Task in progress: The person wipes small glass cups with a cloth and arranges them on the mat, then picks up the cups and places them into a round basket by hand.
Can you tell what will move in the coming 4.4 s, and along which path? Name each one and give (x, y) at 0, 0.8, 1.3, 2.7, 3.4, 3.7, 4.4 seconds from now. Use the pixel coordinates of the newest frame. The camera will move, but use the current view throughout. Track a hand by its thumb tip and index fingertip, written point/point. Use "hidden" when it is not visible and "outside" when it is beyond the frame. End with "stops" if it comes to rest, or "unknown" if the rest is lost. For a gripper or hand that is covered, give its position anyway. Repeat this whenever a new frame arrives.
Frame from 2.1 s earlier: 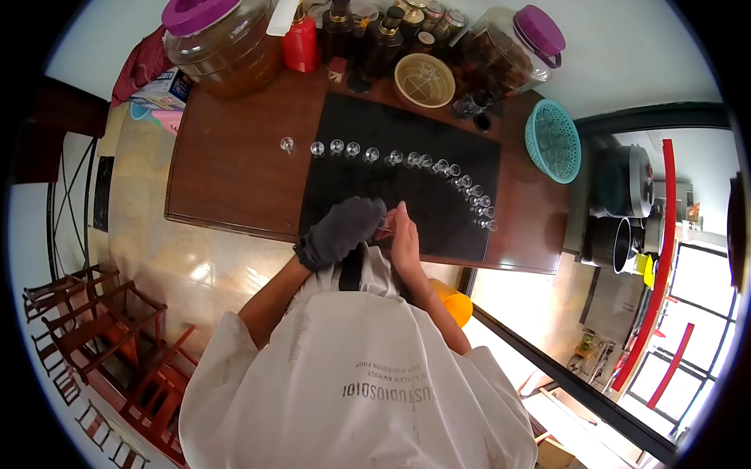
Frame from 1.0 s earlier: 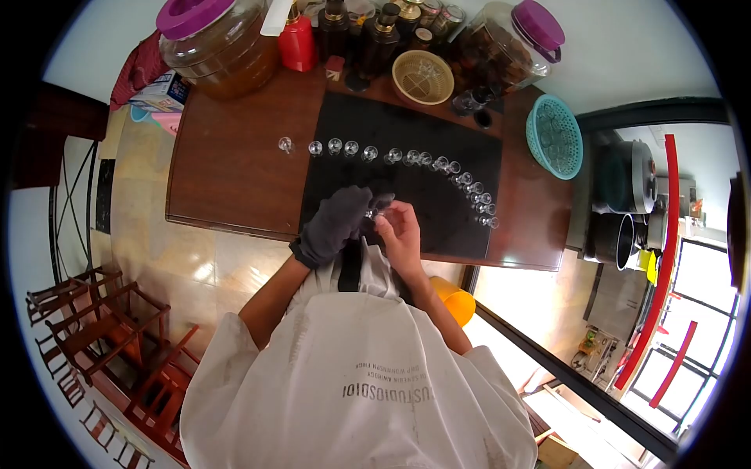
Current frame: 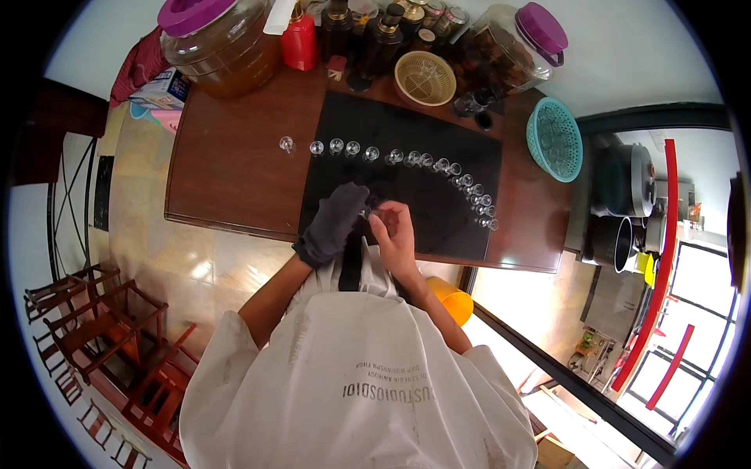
left hand: (359, 218)/(365, 190) (373, 217)/(373, 205) (368, 221)/(373, 207) (380, 225)/(381, 215) (367, 216)/(371, 198) (371, 221)/(373, 201) (366, 218)/(371, 198)
right hand: (372, 218)/(381, 207) (385, 212)/(380, 210) (375, 219)/(383, 210) (385, 211)/(381, 209) (371, 222)/(377, 210) (381, 215)/(377, 213) (381, 212)/(377, 204)

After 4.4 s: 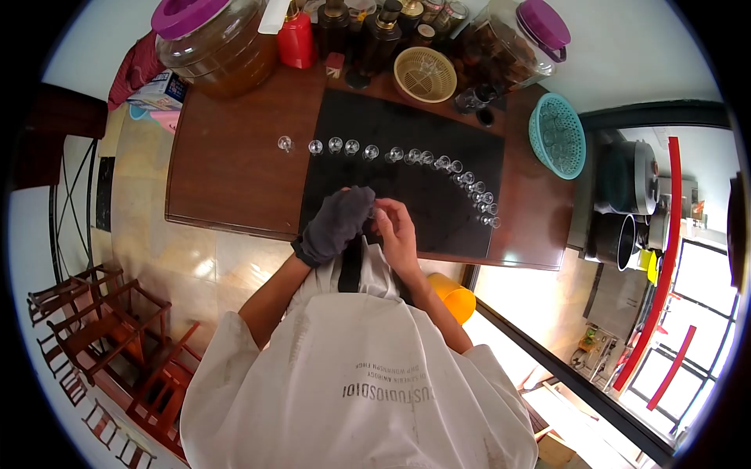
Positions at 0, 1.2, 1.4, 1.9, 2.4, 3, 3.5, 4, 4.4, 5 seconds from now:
dark grey cloth: (337, 220) (337, 220) (338, 223) (335, 220) (333, 216) (324, 209) (314, 210) (315, 210) (325, 206) (334, 196)
small stemmed glass cup: (373, 212) (368, 215) (372, 215) (366, 212) (365, 211) (386, 191) (384, 162) (387, 152) stops
left hand: (365, 218)/(370, 198) (368, 220)/(369, 206) (370, 222)/(371, 208) (368, 216)/(369, 191) (364, 210)/(363, 187) (356, 213)/(344, 180) (337, 203)/(336, 178) (337, 204)/(337, 180) (354, 194)/(353, 176) (355, 181)/(361, 169)
right hand: (380, 212)/(376, 204) (370, 223)/(377, 212) (370, 223)/(376, 211) (371, 221)/(374, 207) (376, 215)/(372, 203) (389, 198)/(396, 183) (387, 169)/(387, 153) (383, 164)/(388, 142) (404, 107)/(412, 91) (428, 85)/(435, 77)

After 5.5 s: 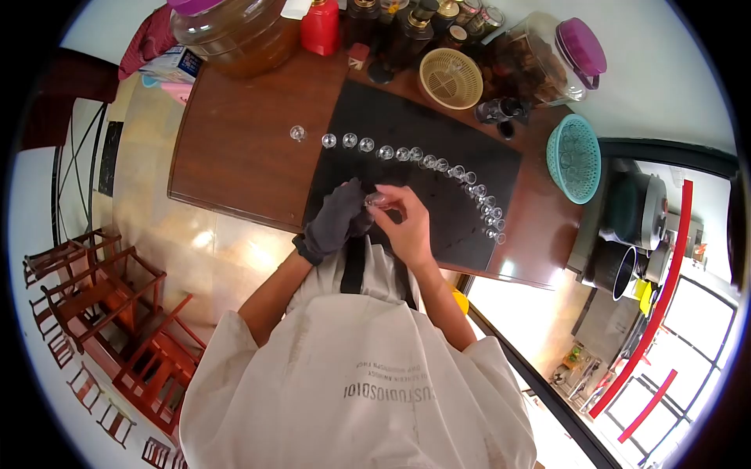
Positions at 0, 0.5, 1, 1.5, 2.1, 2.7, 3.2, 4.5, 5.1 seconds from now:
small stemmed glass cup: (375, 200) (371, 233) (370, 234) (368, 234) (366, 231) (361, 231) (360, 228) (366, 234) (364, 227)
right hand: (372, 211)/(379, 189) (379, 229)/(384, 224) (369, 238)/(380, 227) (367, 235)/(375, 229) (367, 235)/(377, 229) (365, 229)/(372, 225) (365, 231)/(376, 225) (364, 232)/(373, 225) (365, 237)/(371, 228)

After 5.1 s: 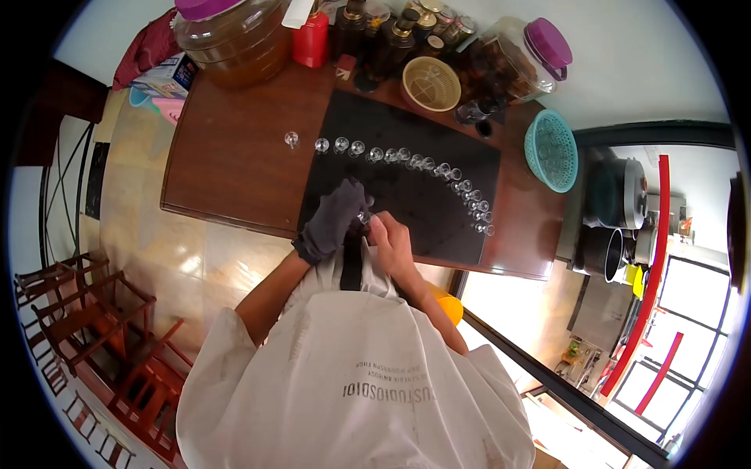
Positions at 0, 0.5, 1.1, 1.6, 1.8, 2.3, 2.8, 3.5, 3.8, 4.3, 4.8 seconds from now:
right hand: (363, 232)/(368, 223) (377, 215)/(377, 213) (370, 223)/(371, 223) (370, 222)/(369, 227) (373, 220)/(371, 227) (366, 224)/(370, 225) (361, 230)/(370, 222) (373, 218)/(377, 215) (374, 219)/(377, 217) (367, 227)/(375, 224) (372, 217)/(379, 219)

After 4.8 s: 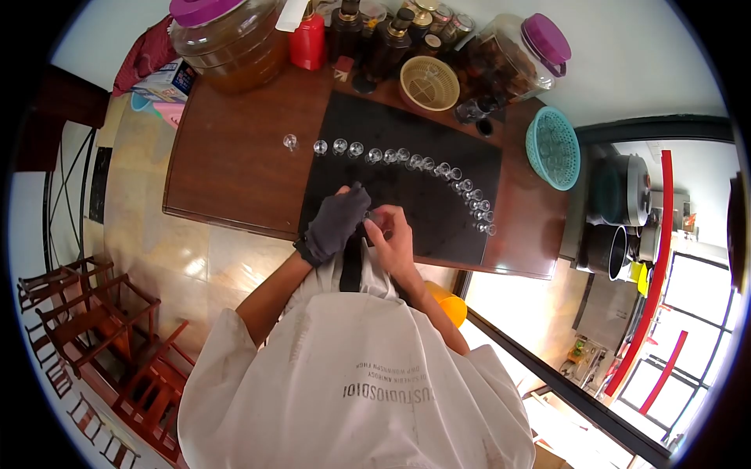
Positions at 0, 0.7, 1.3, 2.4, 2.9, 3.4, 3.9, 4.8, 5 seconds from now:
right hand: (370, 218)/(377, 220) (367, 223)/(370, 222) (365, 226)/(373, 218) (368, 229)/(377, 212) (368, 231)/(376, 222) (368, 228)/(373, 230) (366, 231)/(371, 227) (383, 214)/(375, 225) (396, 212)/(380, 227)

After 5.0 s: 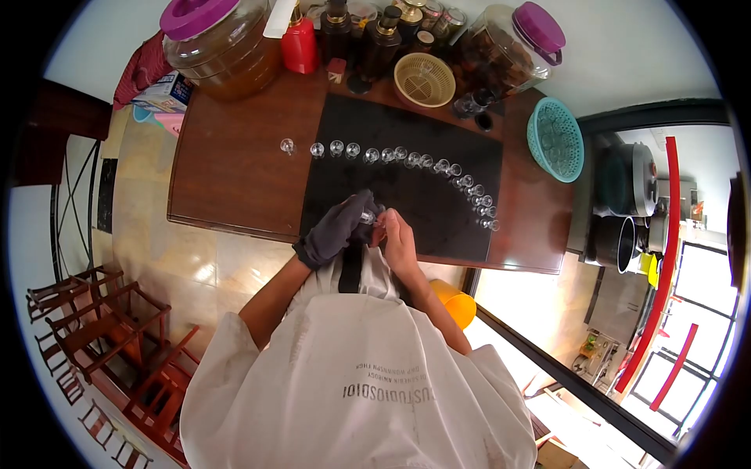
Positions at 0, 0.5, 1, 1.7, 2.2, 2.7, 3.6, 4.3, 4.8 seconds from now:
small stemmed glass cup: (368, 218) (368, 226) (371, 223) (369, 218) (370, 223) (393, 219) (378, 230) (376, 226) (369, 224)
left hand: (359, 205)/(372, 198) (366, 239)/(377, 223) (370, 226)/(379, 211) (368, 218)/(376, 209) (364, 216)/(372, 211) (371, 199)/(379, 207) (366, 221)/(376, 205) (366, 224)/(375, 202) (366, 219)/(369, 201)
right hand: (392, 211)/(377, 227) (391, 214)/(384, 224) (389, 216)/(389, 214) (387, 216)/(382, 205) (372, 231)/(377, 220) (374, 226)/(375, 220) (365, 234)/(373, 220) (358, 229)/(368, 219) (356, 231)/(361, 219)

